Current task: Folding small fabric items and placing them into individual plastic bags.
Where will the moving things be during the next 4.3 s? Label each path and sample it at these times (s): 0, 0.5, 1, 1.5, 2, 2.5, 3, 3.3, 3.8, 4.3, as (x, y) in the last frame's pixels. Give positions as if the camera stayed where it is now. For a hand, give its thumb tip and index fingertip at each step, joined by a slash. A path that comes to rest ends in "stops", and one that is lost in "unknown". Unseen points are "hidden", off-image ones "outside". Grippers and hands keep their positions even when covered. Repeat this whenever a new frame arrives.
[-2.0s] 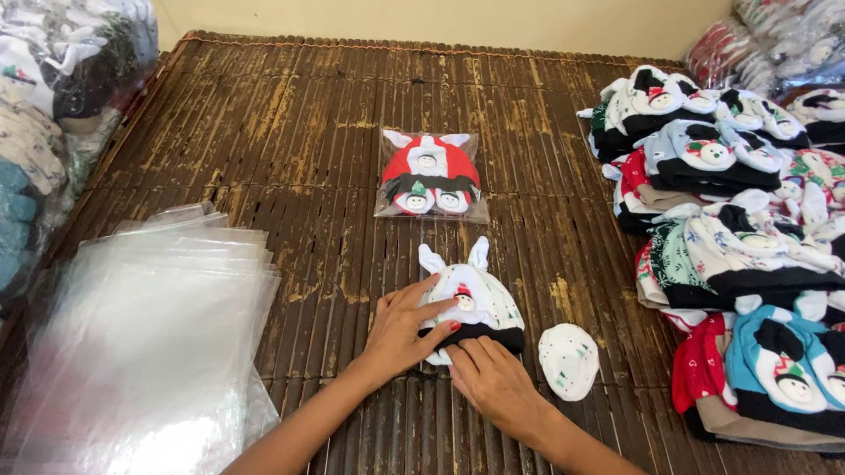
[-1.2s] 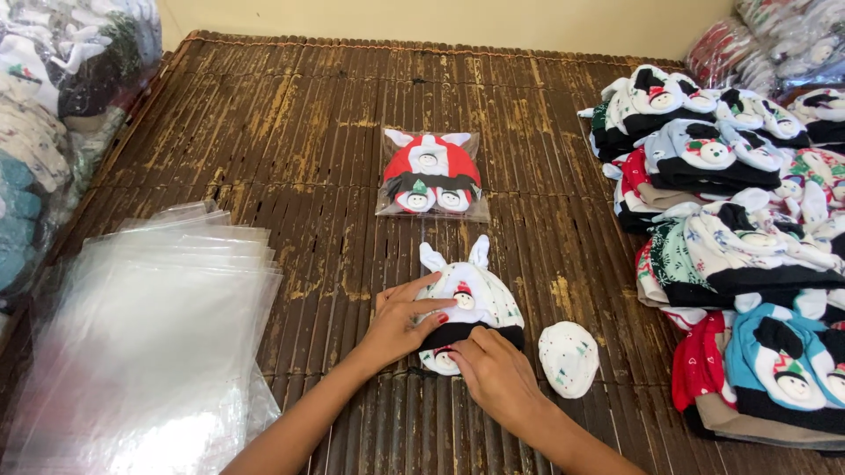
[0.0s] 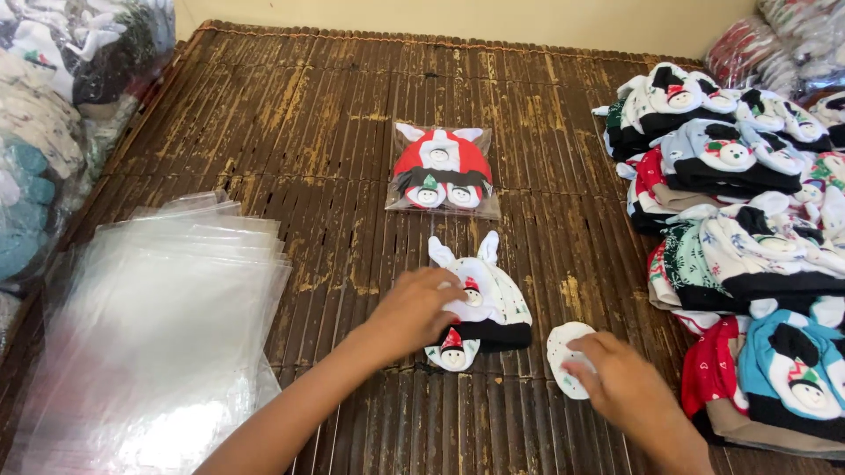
small white snowman mitten: (573, 358) (569, 325) (537, 319) (490, 348) (475, 351) (483, 354) (491, 356) (492, 355) (494, 354) hidden
left hand: (450, 317)/(463, 298) (478, 343)/(483, 323) (474, 326)/(470, 326) (469, 327)/(473, 323) (472, 316)/(474, 316) (479, 336)/(482, 331) (474, 348)/(496, 325) (469, 351)/(494, 325) (457, 341)/(474, 336) (427, 358)/(436, 342)
right hand: (570, 366)/(575, 350) (596, 340)/(597, 318) (541, 343)/(536, 318) (477, 389)/(501, 346) (486, 388)/(481, 373) (499, 375)/(491, 341) (508, 360)/(503, 347) (506, 355)/(503, 352) (505, 339)/(508, 334) (467, 370)/(463, 359)

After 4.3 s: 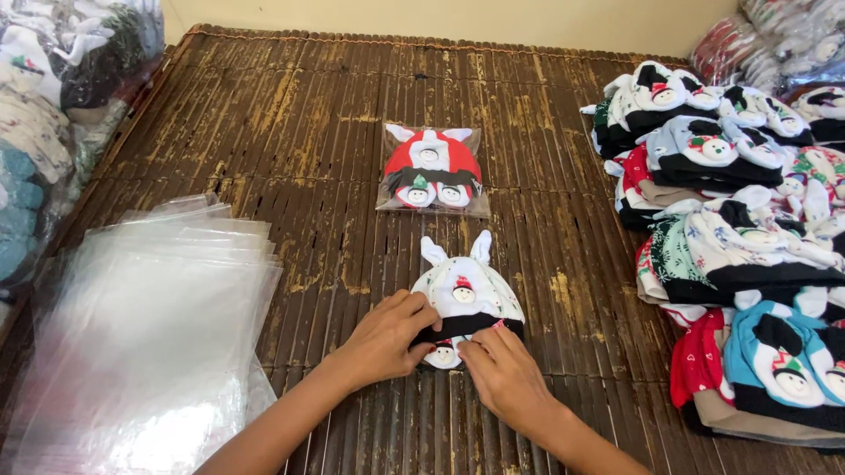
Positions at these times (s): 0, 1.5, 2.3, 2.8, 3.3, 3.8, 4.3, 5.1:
white baby hat with ears and black brim: (466, 298) (463, 299) (461, 294) (453, 292) (449, 293) (460, 296) stops
clear plastic bag: (145, 354) (145, 354) (145, 354) (145, 354) (145, 354) (152, 347) (148, 330) (430, 245)
left hand: (424, 347)/(433, 331) (419, 348)/(427, 342) (460, 349)/(465, 339) (487, 356)/(481, 310) (490, 360)/(482, 309) (246, 325)/(237, 295) (212, 279)/(206, 282) (433, 304)/(452, 263)
right hand: (464, 357)/(460, 346) (504, 282)/(503, 283) (480, 274)/(501, 267) (463, 277)/(453, 275) (439, 249)/(440, 247) (518, 279)/(511, 280) (482, 308)/(477, 294) (472, 269)/(475, 278)

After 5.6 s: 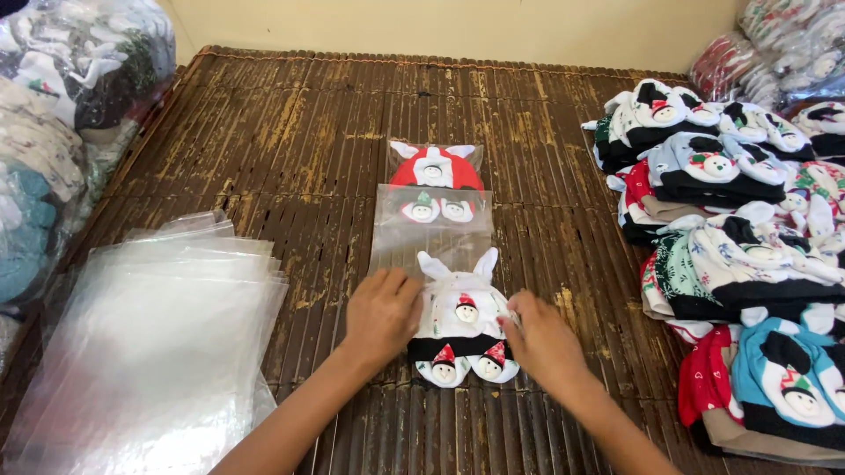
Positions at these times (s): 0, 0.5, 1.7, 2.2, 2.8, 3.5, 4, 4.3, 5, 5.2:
white baby hat with ears and black brim: (463, 315) (463, 315) (527, 314) (464, 357) (464, 366) (467, 365) (471, 357) (474, 349) (477, 329) (477, 315)
small white snowman mitten: (444, 368) (444, 368) hidden hidden (478, 421) (475, 412) (480, 413) (475, 406) (480, 387) (485, 372)
small white snowman mitten: (492, 365) (492, 365) (580, 364) (497, 397) hidden hidden hidden (505, 384) (507, 343) (512, 324)
clear plastic bag: (430, 257) (438, 255) (392, 256) (408, 278) (401, 276) (402, 280) (417, 277) (414, 273) (401, 284) (406, 288)
left hand: (417, 290)/(415, 288) (449, 312)/(447, 304) (427, 287)/(441, 285) (451, 306)/(457, 315) (445, 307)/(462, 286) (480, 330)/(481, 293) (468, 334)/(474, 295) (468, 338)/(473, 301) (464, 325)/(465, 285) (473, 326)/(474, 281)
right hand: (509, 326)/(512, 311) (482, 325)/(474, 305) (549, 373)/(548, 320) (492, 404)/(472, 367) (443, 367)/(436, 336) (434, 361)/(430, 320) (495, 355)/(492, 343) (492, 355)/(511, 334) (476, 351)/(481, 329) (483, 333)/(481, 313)

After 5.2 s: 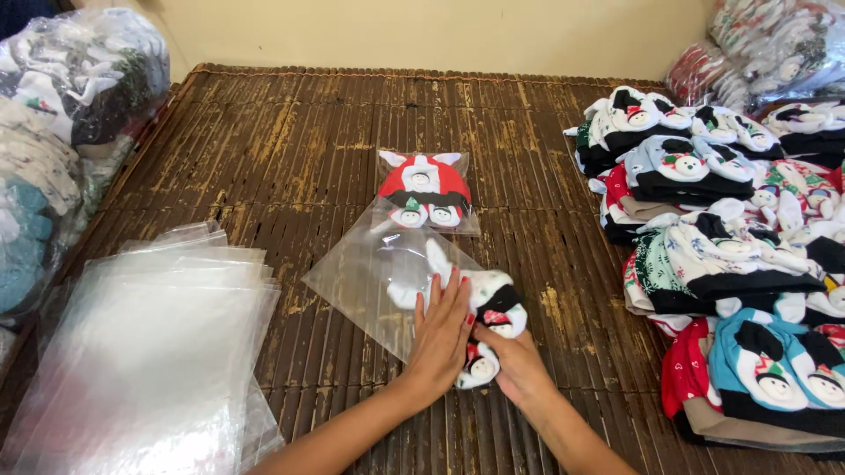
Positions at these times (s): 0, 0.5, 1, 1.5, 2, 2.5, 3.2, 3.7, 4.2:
white baby hat with ears and black brim: (469, 310) (456, 315) (458, 315) (460, 314) (462, 311) (457, 276) (457, 269) stops
small white snowman mitten: (478, 367) hidden hidden hidden hidden (435, 317) (442, 311) stops
small white snowman mitten: (503, 318) hidden hidden hidden hidden hidden hidden (482, 302) (482, 302)
clear plastic bag: (399, 284) (440, 301) (452, 308) (451, 305) (462, 312) stops
left hand: (466, 321)/(465, 278) (504, 360)/(516, 306) (500, 386)/(518, 346) (500, 378)/(519, 349) (501, 382)/(519, 349) (512, 378)/(521, 349) (506, 378)/(517, 348) (430, 323)/(444, 315) (417, 292)/(429, 279)
right hand: (475, 329)/(473, 310) (493, 428)/(491, 406) (503, 469)/(503, 435) (464, 440)/(458, 403) (448, 383)/(450, 340) (436, 329)/(439, 284) (475, 451)/(475, 434) (458, 388)/(464, 335) (448, 336)/(474, 293)

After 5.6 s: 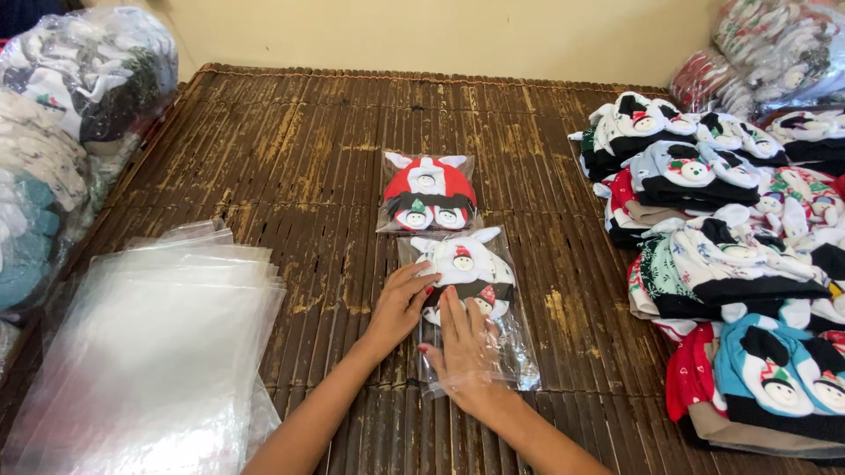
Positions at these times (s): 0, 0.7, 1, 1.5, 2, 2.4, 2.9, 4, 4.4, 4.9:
white baby hat with ears and black brim: (463, 268) (463, 269) (461, 268) (462, 271) (463, 271) (459, 272) (462, 262) (465, 281) (465, 283) (446, 172)
small white snowman mitten: (434, 311) (442, 311) (442, 311) (442, 311) (443, 313) (437, 312) (440, 284) (437, 317) (439, 319) (421, 202)
small white snowman mitten: (488, 303) (489, 303) (489, 305) (484, 306) (486, 308) (480, 308) (487, 283) (480, 321) (481, 323) (459, 201)
clear plastic bag: (466, 310) (468, 310) (466, 309) (466, 310) (465, 312) (462, 316) (467, 291) (462, 292) (463, 296) (443, 180)
left hand: (424, 294)/(438, 277) (428, 296)/(437, 276) (426, 298)/(437, 277) (413, 285)/(414, 265) (414, 327)/(409, 326) (401, 328)/(398, 326) (402, 298)/(404, 298) (407, 324)/(400, 318) (419, 310)/(409, 291) (402, 196)/(391, 169)
right hand: (422, 343)/(446, 297) (433, 340)/(462, 289) (437, 337)/(467, 289) (544, 361)/(537, 374) (525, 324)/(524, 332) (527, 322)/(527, 332) (538, 296)/(529, 300) (519, 319)/(520, 322) (510, 322)/(518, 288) (488, 204)/(479, 187)

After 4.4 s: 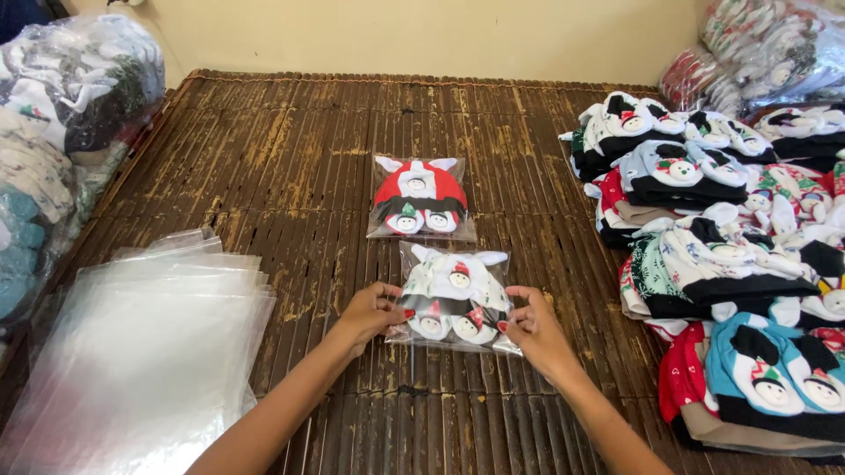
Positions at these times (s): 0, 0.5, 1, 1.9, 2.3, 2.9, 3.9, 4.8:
white baby hat with ears and black brim: (457, 286) (436, 175) (424, 168) stops
small white snowman mitten: (430, 323) (410, 207) (402, 193) stops
small white snowman mitten: (473, 326) (449, 206) (438, 192) stops
clear plastic bag: (454, 300) (433, 185) (423, 176) stops
bagged red hat and mitten set: (420, 198) (420, 198) (420, 198) (424, 217) (424, 216) (428, 208) (431, 212) (420, 219)
left hand: (411, 315)/(401, 296) (392, 200)/(381, 173) (385, 187)/(380, 181) (366, 229)/(370, 226) (371, 217)/(372, 223) (376, 224)/(376, 223) (381, 227)/(380, 222) (376, 240)/(364, 210)
right hand: (501, 324)/(509, 291) (478, 207)/(468, 190) (465, 194)/(460, 171) (481, 243)/(483, 243) (482, 228)/(479, 235) (479, 228)/(480, 225) (485, 221)/(484, 212) (603, 356)/(593, 324)

